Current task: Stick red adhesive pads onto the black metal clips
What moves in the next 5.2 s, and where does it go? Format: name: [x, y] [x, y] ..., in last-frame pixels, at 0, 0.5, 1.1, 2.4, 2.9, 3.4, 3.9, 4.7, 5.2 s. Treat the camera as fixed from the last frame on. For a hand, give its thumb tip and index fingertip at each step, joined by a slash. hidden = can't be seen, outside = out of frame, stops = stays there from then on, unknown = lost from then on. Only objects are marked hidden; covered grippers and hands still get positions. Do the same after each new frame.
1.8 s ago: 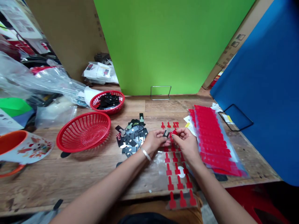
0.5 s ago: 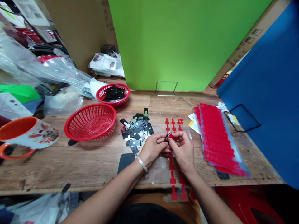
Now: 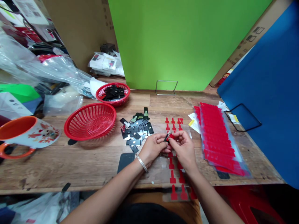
black metal clip: [167, 138] [167, 137] [168, 138] [153, 126] hidden hidden hidden hidden hidden
black metal clip: hidden hidden hidden hidden hidden hidden [147, 130] [145, 147] [147, 147]
red adhesive pad: [171, 136] [171, 136] [170, 136] [155, 124] hidden hidden hidden hidden hidden
left hand: [171, 144]/[172, 138] [172, 143]/[172, 137] [172, 140]/[173, 136] [154, 127]/[156, 125] [120, 90]/[120, 86] [134, 148]/[136, 147] [134, 144]/[137, 144] [146, 146]/[148, 140] [148, 151]/[147, 152]
right hand: [170, 138]/[175, 136] [170, 138]/[174, 137] [176, 136]/[175, 136] [169, 137]/[165, 136] [157, 139]/[155, 139] [143, 134]/[140, 132] [151, 135]/[155, 136] [154, 155]/[150, 156] [161, 150]/[154, 146]

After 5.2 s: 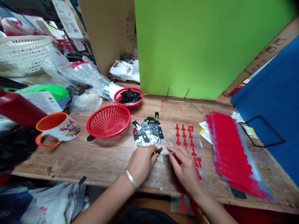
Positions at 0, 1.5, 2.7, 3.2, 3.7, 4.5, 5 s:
black metal clip: [159, 151] [189, 122] [187, 129] [180, 144] [181, 144] [182, 142] [183, 145]
red adhesive pad: [192, 128] hidden [196, 132] [185, 143] stops
left hand: [159, 155]/[159, 156] [191, 124]/[190, 124] [190, 134]/[190, 129] [186, 150]/[185, 143] [188, 151]/[186, 144] [188, 148]/[186, 143] [189, 150]/[187, 145]
right hand: [172, 155]/[166, 150] [196, 127]/[193, 126] [198, 134]/[201, 133] [186, 146]/[189, 144] [186, 146]/[189, 144] [187, 149]/[186, 146] [191, 144]/[191, 144]

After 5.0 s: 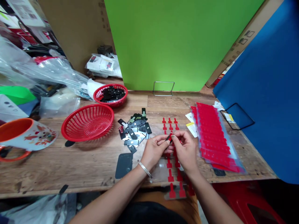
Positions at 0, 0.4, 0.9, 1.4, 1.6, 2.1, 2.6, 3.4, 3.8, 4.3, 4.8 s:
clear sheet of red adhesive pads: [171, 157] [171, 157] [171, 157] [171, 157] [171, 157] [171, 157] [171, 157] [171, 157] [171, 157] [173, 154] [166, 144]
black metal clip: [169, 138] [169, 139] [168, 141] [164, 142] [144, 122] [126, 93] stops
black metal clip: hidden hidden hidden hidden hidden hidden hidden [148, 154] [149, 152] [163, 159] [163, 149]
red adhesive pad: [171, 136] [171, 136] [170, 138] [165, 140] [144, 119] hidden hidden hidden hidden hidden hidden
left hand: [173, 142]/[172, 138] [173, 142]/[172, 138] [170, 143]/[172, 140] [168, 143]/[170, 141] [142, 121]/[145, 118] [131, 128]/[132, 128] [130, 149]/[130, 149] [146, 153]/[149, 151] [148, 153]/[149, 154] [161, 161]/[163, 162] [166, 153]/[164, 152]
right hand: [175, 136]/[175, 136] [174, 135]/[175, 137] [174, 136]/[173, 135] [168, 135]/[168, 139] [170, 135]/[166, 136] [166, 142]/[165, 145] [163, 153]/[161, 150] [157, 161]/[149, 155] [155, 158]/[148, 151] [187, 152]/[181, 146] [175, 158]/[175, 143]

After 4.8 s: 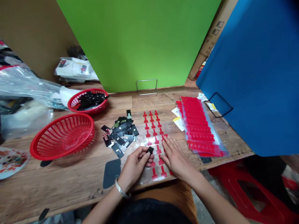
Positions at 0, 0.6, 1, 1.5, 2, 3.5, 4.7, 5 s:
black metal clip: [149, 151] [149, 147] [155, 131] [154, 132] [153, 143] [153, 143] [156, 144] [156, 144]
red adhesive pad: hidden hidden hidden [171, 135] [156, 144] [154, 145] [158, 141] [158, 141]
left hand: [152, 153]/[151, 153] [153, 148]/[149, 146] [157, 135]/[157, 132] [159, 135]/[156, 132] [159, 148]/[158, 141] [158, 146]/[158, 142] stops
right hand: [164, 156]/[162, 142] [168, 135]/[167, 136] [168, 135]/[165, 137] [175, 134]/[175, 133] [158, 144]/[161, 142] [158, 145]/[157, 144] [160, 140]/[162, 140] [160, 140]/[162, 141]

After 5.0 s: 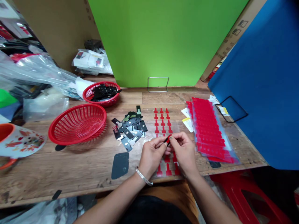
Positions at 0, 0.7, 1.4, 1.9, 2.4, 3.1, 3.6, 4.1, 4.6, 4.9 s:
clear sheet of red adhesive pads: [161, 138] [161, 138] [161, 138] [161, 138] [161, 138] [161, 138] [161, 138] [160, 142] [163, 141] [180, 139]
black metal clip: [167, 141] [165, 141] [159, 142] [95, 86] [104, 81] hidden hidden hidden hidden hidden
red adhesive pad: [169, 138] [167, 136] [161, 138] [129, 105] [104, 80] hidden hidden hidden hidden hidden
left hand: [170, 143]/[170, 138] [170, 142]/[169, 137] [159, 141]/[161, 138] [98, 83]/[101, 81] [112, 82]/[108, 80] [110, 82]/[105, 78] [134, 169]/[139, 156] [137, 172]/[140, 159] [132, 172]/[137, 165] [132, 172]/[136, 163]
right hand: [171, 137]/[173, 139] [174, 133]/[173, 133] [169, 141]/[165, 140] [174, 145]/[170, 146] [177, 148]/[174, 147] [178, 147]/[175, 145] [180, 147]/[176, 145] [170, 183]/[167, 157] [182, 173]/[175, 164] [205, 158]/[206, 142]

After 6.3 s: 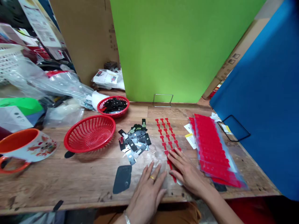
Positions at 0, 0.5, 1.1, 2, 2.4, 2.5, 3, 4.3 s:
black metal clip: hidden hidden [141, 143] [142, 153] [148, 164] [147, 166] [147, 162] [162, 159]
left hand: [161, 189]/[167, 173] [159, 181]/[163, 165] [142, 181]/[150, 174] [137, 167]/[137, 157] [144, 168]/[147, 166] [144, 169]/[147, 168] [146, 167]/[147, 164] [165, 163]/[163, 159]
right hand: [174, 170]/[168, 155] [166, 168]/[165, 153] [143, 140]/[137, 140] [146, 147]/[148, 146] [156, 166]/[149, 157] [156, 170]/[148, 161] [172, 160]/[168, 155] [173, 174]/[172, 177]

